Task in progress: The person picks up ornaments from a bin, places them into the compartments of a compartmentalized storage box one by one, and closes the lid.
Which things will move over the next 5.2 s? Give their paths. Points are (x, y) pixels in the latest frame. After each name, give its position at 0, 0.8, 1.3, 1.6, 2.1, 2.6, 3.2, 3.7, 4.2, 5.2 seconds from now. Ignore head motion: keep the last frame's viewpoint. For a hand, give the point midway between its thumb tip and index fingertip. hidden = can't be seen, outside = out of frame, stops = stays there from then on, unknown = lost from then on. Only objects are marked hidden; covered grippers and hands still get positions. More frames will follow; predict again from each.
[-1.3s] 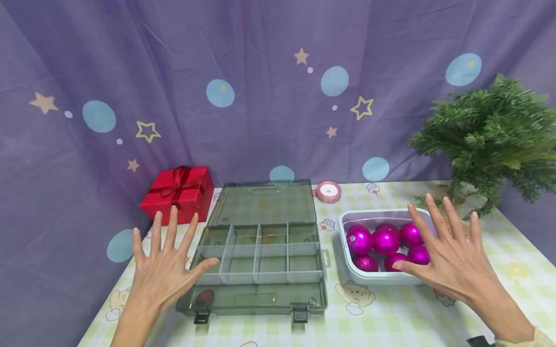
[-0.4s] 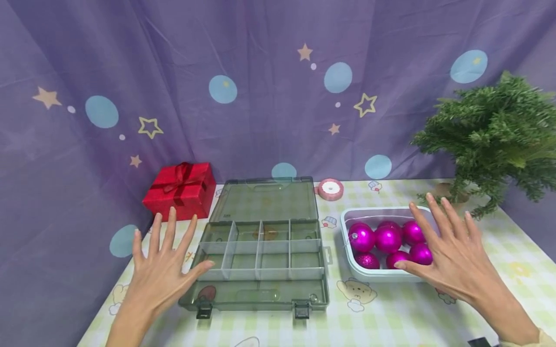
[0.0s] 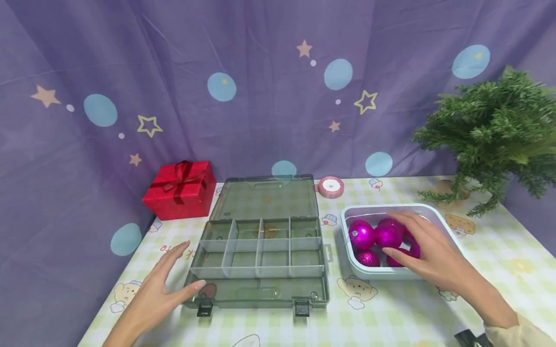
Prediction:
matte magenta ball ornament: (362, 235) (362, 235) (362, 236) (361, 233) (362, 226) (355, 219) (331, 215) (316, 220) (312, 221) (301, 233)
left hand: (191, 258) (186, 285) stops
right hand: (378, 233) (356, 234) (354, 235) (356, 232) (358, 224) (350, 220) (326, 213) (309, 218) (305, 220) (332, 215)

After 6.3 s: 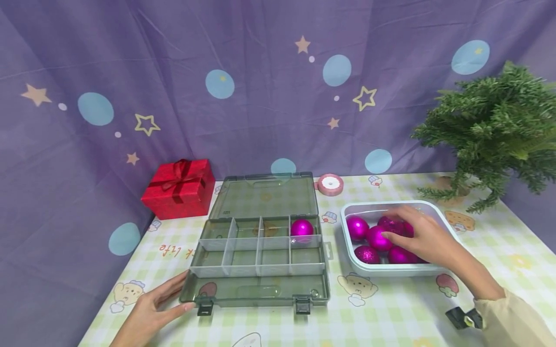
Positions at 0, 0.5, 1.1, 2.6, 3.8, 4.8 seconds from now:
matte magenta ball ornament: (380, 238) (380, 238) (380, 238) (379, 226) (334, 208) (291, 212)
right hand: (376, 226) (375, 234) (372, 238) (372, 225) (330, 206) (284, 211)

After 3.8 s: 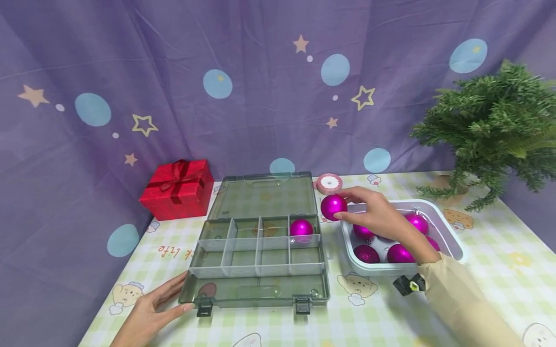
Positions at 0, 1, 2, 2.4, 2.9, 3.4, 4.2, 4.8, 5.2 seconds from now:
matte magenta ball ornament: (334, 207) (290, 212) (277, 231) stops
right hand: (329, 205) (284, 211) (275, 214) (295, 209) (333, 206) (371, 208) (384, 218) (381, 223) (379, 225)

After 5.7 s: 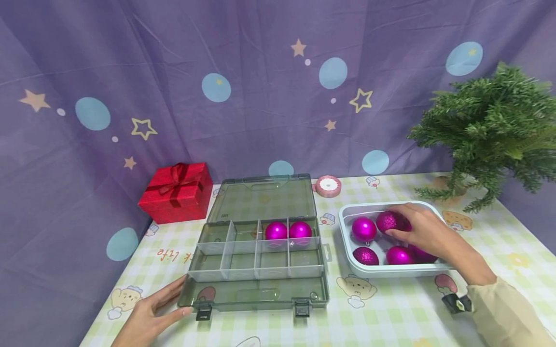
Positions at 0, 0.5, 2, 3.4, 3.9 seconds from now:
glittery magenta ball ornament: (389, 223) (378, 212) (294, 208) (246, 221) (246, 234)
right hand: (380, 221) (370, 212) (286, 208) (237, 218) (244, 214)

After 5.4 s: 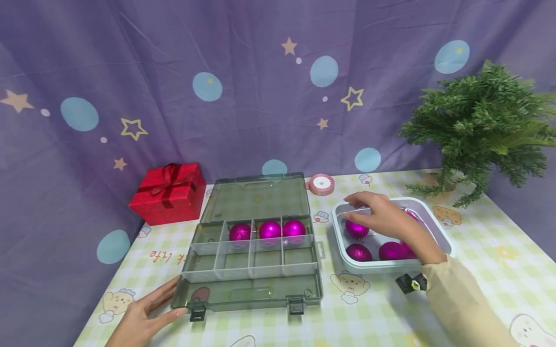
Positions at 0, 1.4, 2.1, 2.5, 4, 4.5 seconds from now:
matte magenta ball ornament: (357, 227) (357, 226) (360, 217) (351, 209) (267, 207) (245, 211)
right hand: (338, 209) (348, 225) (352, 217) (344, 209) (258, 207) (235, 209)

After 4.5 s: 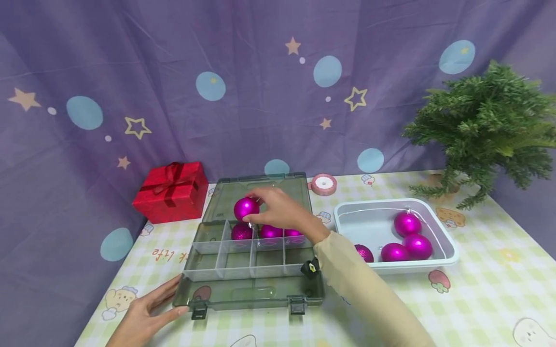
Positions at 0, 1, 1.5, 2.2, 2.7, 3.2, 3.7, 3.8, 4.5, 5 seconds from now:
matte magenta ball ornament: (247, 210) (214, 222) (213, 236) stops
right hand: (237, 209) (205, 221) (210, 217) (234, 210) (283, 205) (336, 203) (357, 215) (358, 220) (356, 243) (351, 252)

